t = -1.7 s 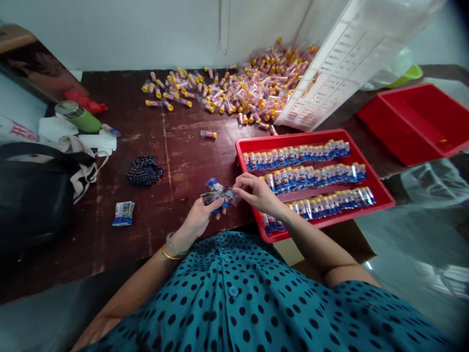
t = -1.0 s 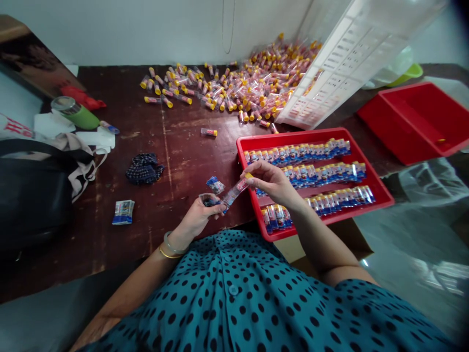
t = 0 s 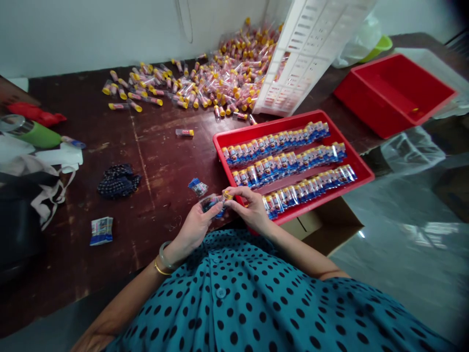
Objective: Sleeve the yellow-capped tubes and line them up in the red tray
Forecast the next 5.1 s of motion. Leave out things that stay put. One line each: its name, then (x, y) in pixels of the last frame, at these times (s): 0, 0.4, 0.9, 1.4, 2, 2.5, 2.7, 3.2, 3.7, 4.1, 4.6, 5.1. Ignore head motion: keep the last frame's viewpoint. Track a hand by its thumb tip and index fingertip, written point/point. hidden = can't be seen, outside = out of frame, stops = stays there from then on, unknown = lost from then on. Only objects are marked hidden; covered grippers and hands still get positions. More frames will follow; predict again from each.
stack of blue printed sleeves: (210, 203) (209, 201) (190, 203) (153, 207) (173, 217) (182, 213) (194, 211) (214, 204) (225, 200) (208, 199) (176, 204) (148, 214)
yellow-capped tube: (226, 198) (283, 190) hidden hidden hidden hidden hidden hidden hidden hidden hidden hidden
yellow-capped tube: (185, 132) (185, 132) (185, 132) (186, 174) (211, 178) (209, 192) (214, 196) (228, 202) (240, 201) (287, 196) hidden hidden
left hand: (225, 204)/(225, 199) (220, 196)/(224, 200) (203, 200)/(204, 202) (169, 204)/(167, 202) (192, 215)/(188, 220) (203, 216)/(196, 218) (211, 213)/(208, 211) (228, 205)/(226, 200) (237, 201)/(237, 198) (220, 199)/(222, 198) (191, 196)/(194, 199) (156, 205)/(165, 204)
right hand: (225, 204)/(226, 198) (281, 178)/(279, 183) (198, 140)/(199, 139) (176, 177)/(175, 178) (210, 179)/(207, 172) (212, 183)/(208, 178) (215, 188)/(214, 183) (229, 204)/(228, 197) (254, 187)/(251, 187) (284, 191)/(285, 189) (196, 132)/(196, 132) unknown

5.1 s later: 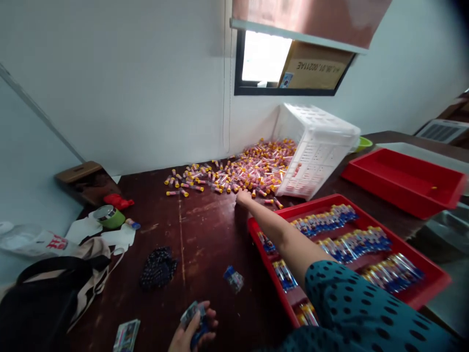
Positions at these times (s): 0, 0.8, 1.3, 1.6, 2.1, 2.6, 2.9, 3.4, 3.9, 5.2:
stack of blue printed sleeves: (193, 318) (232, 291) (248, 297) (248, 300) (248, 302) (260, 308) (271, 306) (280, 308) (285, 301) (294, 303)
yellow-capped tube: hidden (266, 262) (273, 279) (272, 288) (283, 274) (289, 293) (290, 300) (299, 315) (304, 312) hidden
yellow-capped tube: hidden (275, 262) (290, 273) (284, 281) (302, 255) (303, 264) (303, 277) (321, 318) (321, 334) (323, 298)
left hand: (205, 306)/(208, 303) (248, 287)/(248, 285) (269, 294)/(264, 298) (268, 298)/(265, 306) (270, 307)/(262, 308) (285, 321)/(277, 321) (291, 313)/(285, 300) (304, 317)/(296, 303) (308, 305)/(299, 297) (324, 313)/(306, 306)

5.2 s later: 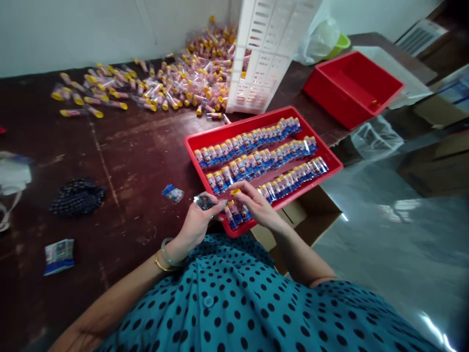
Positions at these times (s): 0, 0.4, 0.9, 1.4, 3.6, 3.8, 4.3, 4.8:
stack of blue printed sleeves: (204, 202) (203, 206) (205, 205) (213, 204) (127, 191) (126, 187) (141, 205) (145, 230)
yellow-capped tube: (231, 195) (227, 192) (232, 187) (228, 204) hidden hidden hidden hidden
yellow-capped tube: hidden hidden hidden hidden (155, 113) (128, 170) (168, 201) (186, 205)
yellow-capped tube: hidden hidden hidden hidden (171, 132) (139, 197) (181, 195) (203, 200)
left hand: (228, 204)/(218, 203) (221, 206)/(217, 208) (227, 212)/(218, 213) (231, 206)/(230, 201) (137, 184)/(148, 185) (139, 182)/(148, 181) (163, 199)/(158, 194) (167, 225)/(166, 224)
right hand: (235, 195)/(230, 191) (228, 192)/(222, 186) (239, 181)/(235, 170) (232, 201)/(233, 197) (161, 127)/(164, 132) (132, 180)/(135, 183) (166, 207)/(178, 201) (188, 207)/(193, 205)

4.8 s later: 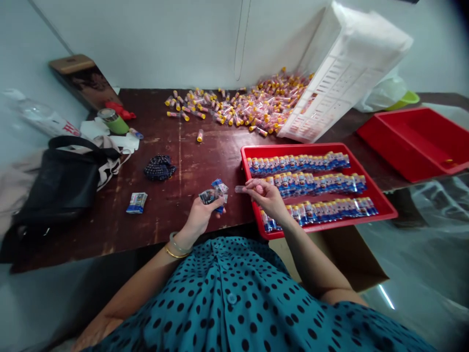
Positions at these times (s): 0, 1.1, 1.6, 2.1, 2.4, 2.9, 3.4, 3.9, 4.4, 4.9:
stack of blue printed sleeves: (210, 197) (226, 195) (248, 198) (258, 203) (263, 195) (264, 195) (266, 202) (268, 203) (259, 193) (255, 196)
yellow-capped tube: (243, 189) (259, 182) (265, 194) (275, 201) (275, 201) (276, 201) (331, 200) hidden hidden hidden
yellow-capped tube: (258, 189) (276, 171) (280, 185) (292, 195) (289, 199) (290, 201) (341, 190) (321, 194) (279, 193) (289, 185)
left hand: (227, 198)/(223, 199) (243, 203)/(236, 203) (262, 205)/(260, 205) (272, 208)/(270, 205) (278, 201)/(276, 197) (282, 202)/(278, 198) (276, 204)/(276, 203) (279, 205)/(280, 209) (276, 196)/(269, 196) (272, 204)/(263, 207)
right hand: (246, 190)/(247, 191) (268, 173)/(263, 171) (270, 187)/(270, 184) (281, 195)/(283, 198) (280, 200)/(277, 198) (281, 202)/(277, 201) (332, 192)/(329, 190) (322, 196)/(321, 193) (277, 202)/(279, 198) (296, 188)/(291, 180)

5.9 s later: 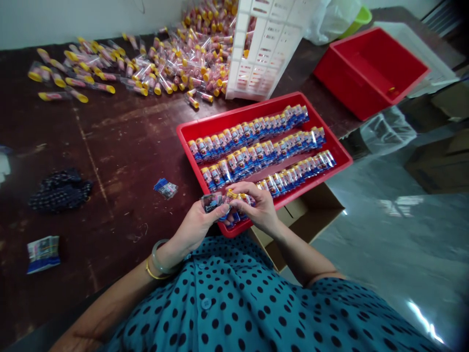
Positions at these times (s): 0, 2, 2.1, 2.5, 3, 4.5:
stack of blue printed sleeves: (213, 202) (107, 218) (105, 220) (107, 223) (118, 212) (125, 222)
yellow-capped tube: (193, 101) (193, 101) (193, 101) (171, 114) (98, 197) (98, 197)
yellow-capped tube: hidden hidden hidden hidden (166, 144) (136, 207)
left hand: (233, 206)/(233, 205) (108, 209)/(130, 205) (107, 209)/(130, 206) (109, 213)/(130, 209) (125, 205)/(136, 200) (141, 215)/(147, 216)

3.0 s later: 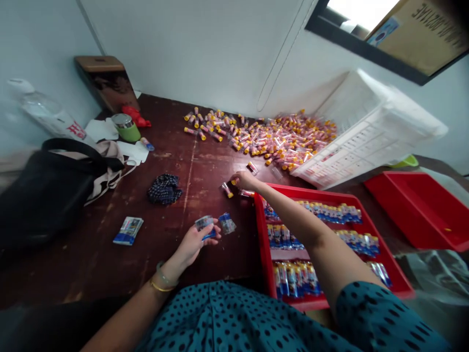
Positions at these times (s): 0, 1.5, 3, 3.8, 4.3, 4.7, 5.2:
stack of blue printed sleeves: (205, 226) (215, 239) (239, 243) (244, 250) (228, 253) (209, 242) (203, 235)
yellow-capped tube: (234, 183) (202, 223) stops
yellow-capped tube: (247, 194) (247, 194) (247, 194) (247, 194) (247, 194) (247, 194) (235, 219)
yellow-capped tube: hidden (234, 229) (251, 248) (378, 267) hidden hidden hidden
left hand: (216, 224)/(217, 222) (230, 240)/(227, 242) (255, 251)/(254, 241) (256, 255)/(255, 252) (244, 259)/(240, 255) (224, 242)/(223, 243) (220, 235)/(213, 234)
right hand: (237, 184)/(231, 182) (231, 236)/(232, 237) (251, 258)/(252, 245) (365, 253)/(370, 243) (317, 231)/(314, 226) (249, 191)/(247, 183) (234, 222)/(231, 222)

